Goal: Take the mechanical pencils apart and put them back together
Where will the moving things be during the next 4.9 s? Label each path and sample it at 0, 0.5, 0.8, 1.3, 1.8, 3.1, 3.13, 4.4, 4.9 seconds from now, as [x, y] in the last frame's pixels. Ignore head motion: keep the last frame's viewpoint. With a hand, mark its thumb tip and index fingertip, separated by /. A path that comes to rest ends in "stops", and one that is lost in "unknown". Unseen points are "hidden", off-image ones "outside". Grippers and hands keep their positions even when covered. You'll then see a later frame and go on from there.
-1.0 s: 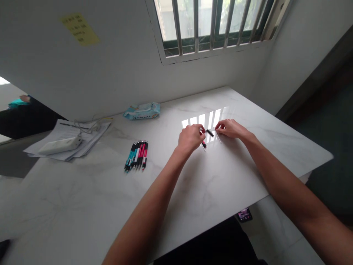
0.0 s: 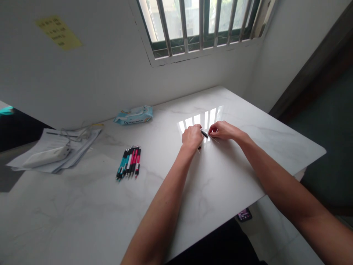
white pencil barrel with black end: hidden hidden hidden hidden [190, 115] [205, 121] [205, 121] [211, 132] [214, 133]
left hand: [199, 133]/[201, 129] [196, 131]/[199, 125] [199, 131]/[201, 124] [201, 117]/[207, 115] [197, 111]/[200, 104] [203, 125]/[200, 126] [203, 125]/[199, 126] [206, 139]/[210, 140] [204, 139]/[209, 139]
right hand: [211, 134]/[210, 136] [211, 135]/[209, 137] [211, 135]/[209, 137] [200, 130]/[204, 130] [196, 136]/[200, 130] [209, 108]/[211, 112] [209, 108]/[211, 112] [212, 132]/[213, 132] [214, 134]/[215, 134]

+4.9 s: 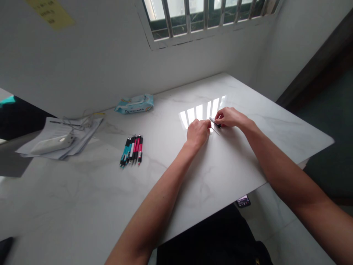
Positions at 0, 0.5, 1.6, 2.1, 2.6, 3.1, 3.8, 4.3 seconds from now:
white pencil barrel with black end: [215, 122] [216, 125] [213, 126] [210, 129] stops
red mechanical pencil barrel: [140, 149] [140, 149] [139, 143] [144, 145] [144, 146] [155, 140] [167, 138] [166, 145]
black pencil grip section: hidden hidden hidden hidden [150, 139] [160, 129] [176, 129] [172, 143]
left hand: [206, 129]/[210, 129] [206, 127]/[210, 126] [143, 142]/[143, 141] [147, 142]/[149, 141] [144, 148]/[150, 141] [156, 144]/[152, 131] [165, 144]/[164, 140] [172, 145]/[177, 145]
right hand: [216, 123]/[216, 123] [214, 126]/[216, 125] [212, 121]/[212, 122] [194, 110]/[193, 112] [188, 123]/[188, 125] [176, 131]/[175, 123] [176, 124]/[180, 125] [167, 142]/[174, 142]

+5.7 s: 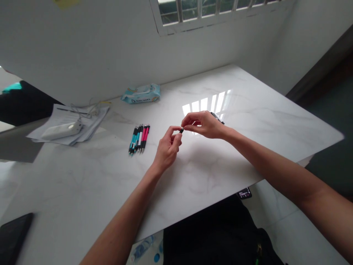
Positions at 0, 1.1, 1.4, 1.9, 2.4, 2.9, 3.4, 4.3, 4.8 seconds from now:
red mechanical pencil barrel: [178, 135] [161, 133] [163, 133] [164, 133] [174, 138] [172, 137] [173, 133] [176, 130] [176, 131]
black pencil grip section: [181, 131] [165, 126] [167, 127] [168, 125] [172, 129] [176, 133] [176, 124] [181, 122] [180, 121]
left hand: [181, 134]/[183, 132] [170, 129]/[166, 127] [171, 130]/[168, 128] [168, 128]/[170, 125] [180, 134]/[182, 136] [181, 137]/[176, 140] [180, 134]/[177, 139] [180, 131]/[181, 139] [177, 129]/[178, 140]
right hand: [184, 129]/[184, 129] [196, 114]/[193, 108] [186, 123]/[178, 122] [180, 123]/[182, 123] [170, 129]/[191, 134] [173, 132]/[177, 131] [174, 133]/[173, 124] [176, 130]/[174, 119] [173, 129]/[174, 123]

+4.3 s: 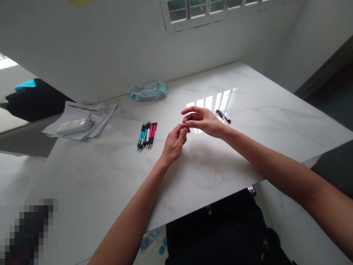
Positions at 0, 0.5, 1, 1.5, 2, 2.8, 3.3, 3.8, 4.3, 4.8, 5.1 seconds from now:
red mechanical pencil barrel: [184, 126] [184, 126] [183, 127] [185, 134] [186, 135] [190, 136] [183, 132] [173, 127] [171, 130] stops
black pencil grip section: [189, 118] [188, 117] [187, 118] [185, 117] [184, 116] [211, 82] [202, 100] [184, 123] [184, 128] [184, 129] [184, 125]
thin inner lead tube: hidden hidden hidden hidden hidden [189, 118] [176, 113] [171, 115] stops
left hand: [189, 127]/[188, 135] [185, 125]/[186, 136] [184, 124]/[185, 135] [188, 126]/[187, 132] [189, 126]/[189, 130] [192, 128]/[192, 129] [182, 123]/[183, 124] [182, 122]/[180, 126] [186, 124]/[182, 131] [185, 123]/[181, 133] [183, 122]/[180, 127]
right hand: [185, 125]/[182, 115] [182, 124]/[182, 119] [183, 123]/[185, 119] [185, 123]/[182, 112] [185, 124]/[183, 113] [204, 87]/[204, 77] [198, 102]/[199, 93] [185, 132]/[178, 117] [186, 134]/[177, 124] [187, 135]/[178, 127] [188, 132]/[179, 121]

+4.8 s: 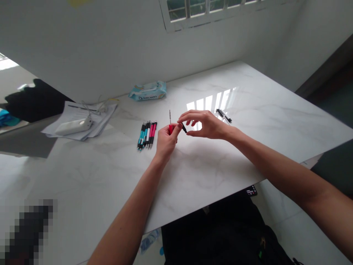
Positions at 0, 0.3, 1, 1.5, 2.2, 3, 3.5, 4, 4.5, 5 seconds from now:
red mechanical pencil barrel: [171, 130] [171, 129] [168, 129] [172, 130] [173, 131] [177, 128] [166, 126] [155, 125] [163, 127] [174, 131]
black pencil grip section: [184, 128] [184, 124] [195, 120] stops
thin inner lead tube: [170, 117] [171, 116] [166, 116] [170, 116] [170, 116] [193, 105] [183, 132] [181, 131] [188, 123] [203, 122]
left hand: [185, 122]/[181, 132] [183, 121]/[180, 126] [169, 116]/[174, 130] [173, 119]/[177, 131] [172, 117]/[178, 130] [187, 125]/[185, 132] [181, 122]/[177, 122] [168, 120]/[164, 118] [177, 126]/[173, 124] [182, 130]/[182, 132]
right hand: [188, 134]/[178, 126] [188, 131]/[179, 120] [199, 124]/[188, 112] [198, 125]/[187, 116] [191, 122]/[185, 116] [191, 101]/[193, 104] [179, 130]/[180, 130] [181, 133]/[180, 131] [186, 123]/[182, 122] [200, 118]/[197, 119]

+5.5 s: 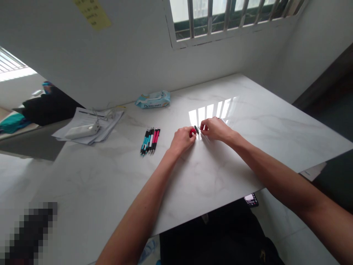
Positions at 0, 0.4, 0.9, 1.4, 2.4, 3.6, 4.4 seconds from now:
red mechanical pencil barrel: [191, 134] [190, 131] [188, 129] [189, 130] [185, 124] [192, 120] [205, 126]
left hand: [194, 135]/[196, 135] [193, 133]/[193, 133] [191, 131]/[192, 128] [191, 132]/[193, 130] [186, 123]/[191, 122] [188, 127]/[186, 126] [194, 137]/[196, 137]
right hand: [204, 130]/[201, 132] [204, 131]/[202, 130] [206, 131]/[203, 131] [205, 131]/[202, 132] [191, 128]/[192, 129] [194, 116]/[195, 114] [204, 129]/[204, 130]

